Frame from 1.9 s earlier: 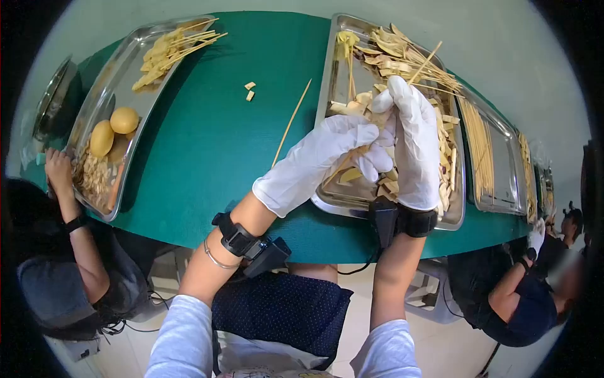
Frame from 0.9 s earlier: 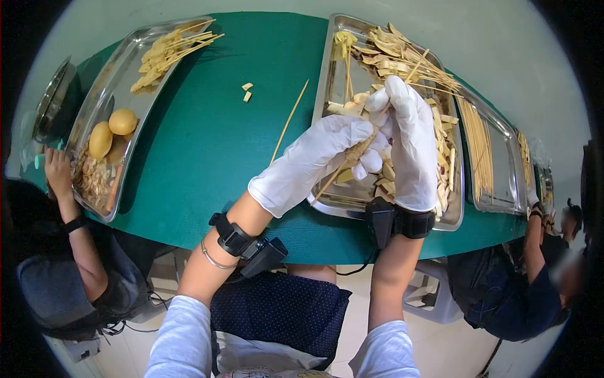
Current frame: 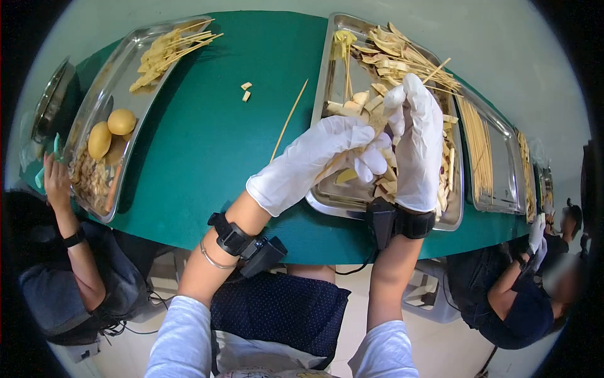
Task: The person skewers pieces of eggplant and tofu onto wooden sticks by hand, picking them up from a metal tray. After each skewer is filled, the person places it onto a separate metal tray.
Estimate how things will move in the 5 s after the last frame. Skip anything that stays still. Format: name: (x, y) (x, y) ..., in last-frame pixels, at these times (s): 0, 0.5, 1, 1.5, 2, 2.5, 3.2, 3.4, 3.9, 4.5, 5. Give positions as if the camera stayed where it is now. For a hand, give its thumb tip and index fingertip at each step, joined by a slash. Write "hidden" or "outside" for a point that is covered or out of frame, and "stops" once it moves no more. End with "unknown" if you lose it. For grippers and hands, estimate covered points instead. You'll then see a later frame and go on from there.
wooden skewer: (385, 119) (401, 135) (391, 118) (387, 114) (394, 110) (451, 139) (504, 140) (513, 157) (508, 198) (487, 218) (476, 199)
tan tofu strip: (377, 123) (396, 137) (388, 124) (385, 118) (386, 121) (450, 140) (504, 140) (513, 155) (509, 199) (481, 215) (475, 199)
left hand: (367, 126)/(383, 138) (380, 143)/(395, 153) (369, 118)/(390, 133) (368, 129)/(386, 139) (377, 138)/(389, 156) (383, 138)/(386, 121) (386, 120)/(397, 105) (422, 145)/(431, 135) (425, 129)/(427, 121) (415, 129)/(414, 122) (421, 105)/(415, 102)
right hand: (419, 79)/(393, 99) (443, 85)/(419, 99) (415, 82)/(388, 98) (406, 83)/(380, 99) (412, 85)/(381, 92) (487, 108)/(465, 117) (523, 168)/(516, 139) (528, 182)/(524, 155) (531, 214)/(526, 191) (512, 217)/(502, 198) (512, 190)/(494, 170)

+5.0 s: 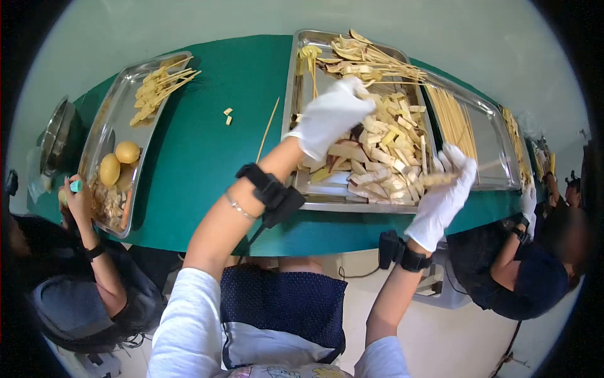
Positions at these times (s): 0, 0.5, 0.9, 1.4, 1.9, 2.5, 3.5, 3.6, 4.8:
wooden skewer: (439, 180) (417, 102) (414, 109) (415, 117) (408, 115) (409, 112) (405, 94) (401, 86) (393, 83)
tan tofu strip: (437, 180) (406, 109) (407, 112) (408, 119) (400, 118) (400, 118) (397, 91) (395, 81) (388, 83)
tan tofu strip: (366, 96) (324, 111) (326, 114) (330, 111) (317, 106) (313, 100) (316, 102) (313, 104) (305, 106)
left hand: (368, 105)/(365, 103) (313, 100)/(323, 94) (320, 113)/(326, 96) (317, 107)/(325, 102) (323, 115)/(328, 92) (310, 98)/(323, 93) (318, 108)/(322, 96) (319, 106)/(322, 96) (319, 107)/(320, 102)
right hand: (474, 165)/(454, 150) (440, 79)/(410, 70) (440, 89)/(417, 80) (443, 97)/(418, 89) (434, 94)/(407, 89) (431, 95)/(408, 93) (433, 90)/(405, 75) (431, 85)/(407, 69) (423, 71)/(391, 63)

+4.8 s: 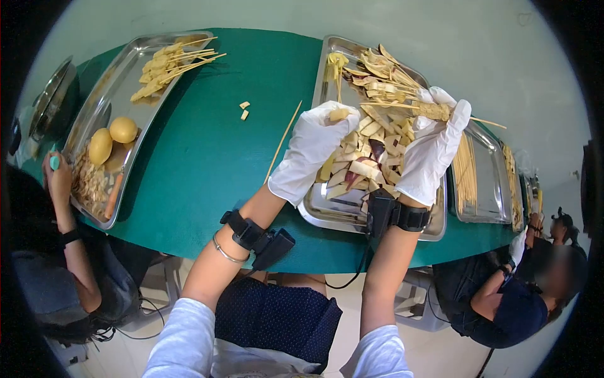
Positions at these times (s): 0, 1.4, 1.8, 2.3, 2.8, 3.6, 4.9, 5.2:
wooden skewer: (437, 112) (436, 125) (438, 124) (439, 124) (438, 123) (434, 122) (433, 117) (430, 114)
tan tofu strip: (432, 112) (436, 124) (437, 123) (437, 124) (432, 123) (430, 123) (422, 122) (418, 119)
tan tofu strip: (339, 115) (344, 152) stops
left hand: (355, 120)/(355, 114) (361, 130)/(370, 156) (362, 131)/(368, 158) (362, 132)/(368, 157) (360, 132)/(368, 154) (362, 135)/(367, 157) (365, 139)/(370, 156) (359, 136)/(369, 153)
right hand: (469, 108)/(438, 92) (471, 114)/(436, 108) (474, 113)/(436, 107) (474, 114)/(436, 105) (471, 111)/(430, 108) (463, 108)/(430, 110) (456, 100)/(419, 109) (456, 101)/(412, 108)

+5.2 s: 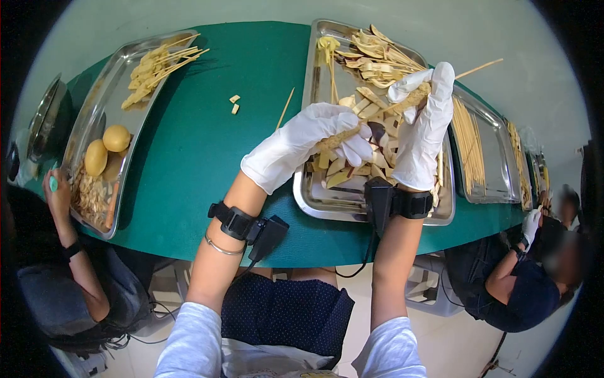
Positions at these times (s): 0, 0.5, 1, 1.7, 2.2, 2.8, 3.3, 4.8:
wooden skewer: (428, 89) (439, 101) (437, 94) (426, 89) (426, 91) (446, 104) (442, 98) (420, 90)
tan tofu strip: (416, 95) (434, 102) (427, 99) (412, 98) (412, 99) (436, 104) (429, 102) (405, 100)
tan tofu strip: (337, 139) (349, 132) (347, 130) (344, 130) (346, 130) (359, 114) (356, 119) (350, 123)
left hand: (353, 118)/(366, 136) (356, 114)/(370, 133) (359, 119)/(366, 135) (355, 118)/(362, 134) (351, 110)/(362, 127) (343, 97)/(363, 125) (352, 108)/(362, 125) (352, 113)/(360, 127)
right hand: (456, 73)/(408, 84) (474, 86)/(437, 85) (463, 76)/(423, 88) (449, 68)/(411, 87) (450, 71)/(413, 87) (480, 95)/(447, 89) (470, 84)/(430, 91) (442, 64)/(407, 86)

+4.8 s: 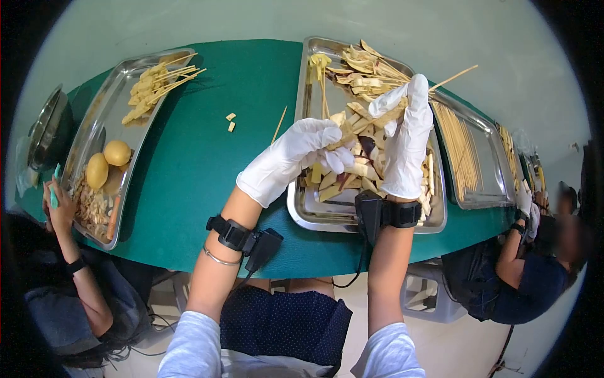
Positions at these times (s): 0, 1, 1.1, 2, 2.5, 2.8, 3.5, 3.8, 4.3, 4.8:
wooden skewer: (404, 104) (425, 113) (423, 112) (415, 102) (407, 103) (405, 103) (404, 102) (399, 101) (395, 102) (402, 108)
tan tofu strip: (390, 114) (417, 117) (415, 117) (398, 111) (391, 113) (390, 113) (386, 114) (379, 114) (377, 113) (393, 113)
tan tofu strip: (340, 139) (349, 138) (349, 139) (345, 131) (344, 133) (343, 134) (345, 135) (343, 135) (343, 135) (351, 134)
right hand: (423, 78)/(392, 101) (456, 96)/(419, 105) (455, 94)/(418, 104) (434, 81)/(399, 99) (424, 78)/(392, 102) (423, 76)/(386, 103) (419, 78)/(383, 102) (405, 78)/(378, 100) (404, 78)/(375, 103) (434, 85)/(388, 98)

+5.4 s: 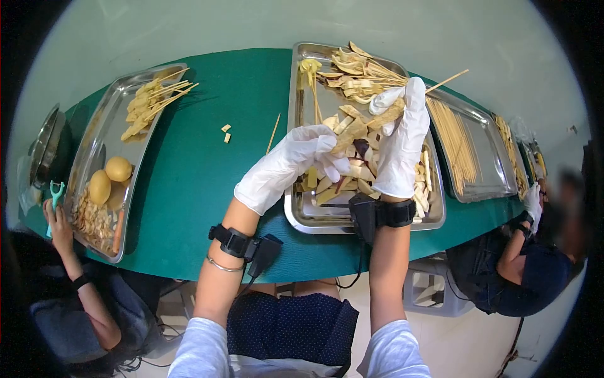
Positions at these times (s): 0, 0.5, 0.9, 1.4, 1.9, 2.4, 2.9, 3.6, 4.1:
wooden skewer: (394, 111) (366, 111) (361, 109) (382, 109) (389, 112) (361, 112) (360, 108) (357, 112) (372, 133)
tan tofu strip: (386, 116) (360, 122) (352, 123) (376, 115) (384, 117) (354, 124) (351, 122) (350, 121) (355, 147)
tan tofu strip: (344, 139) (335, 162) (327, 160) (346, 142) (352, 141) (330, 164) (326, 159) (324, 159) (321, 174)
left hand: (334, 138)/(342, 141) (337, 145)/(346, 153) (335, 141)/(344, 132) (341, 147)/(350, 152) (341, 151)/(348, 159) (339, 142)/(350, 155) (337, 141)/(347, 148) (332, 137)/(343, 137) (342, 161)/(344, 163)
right hand: (424, 84)/(385, 100) (375, 81)/(348, 113) (363, 82)/(344, 111) (405, 81)/(367, 103) (414, 83)/(380, 102) (370, 83)/(343, 117) (361, 86)/(341, 117) (371, 85)/(346, 101) (423, 86)/(397, 93)

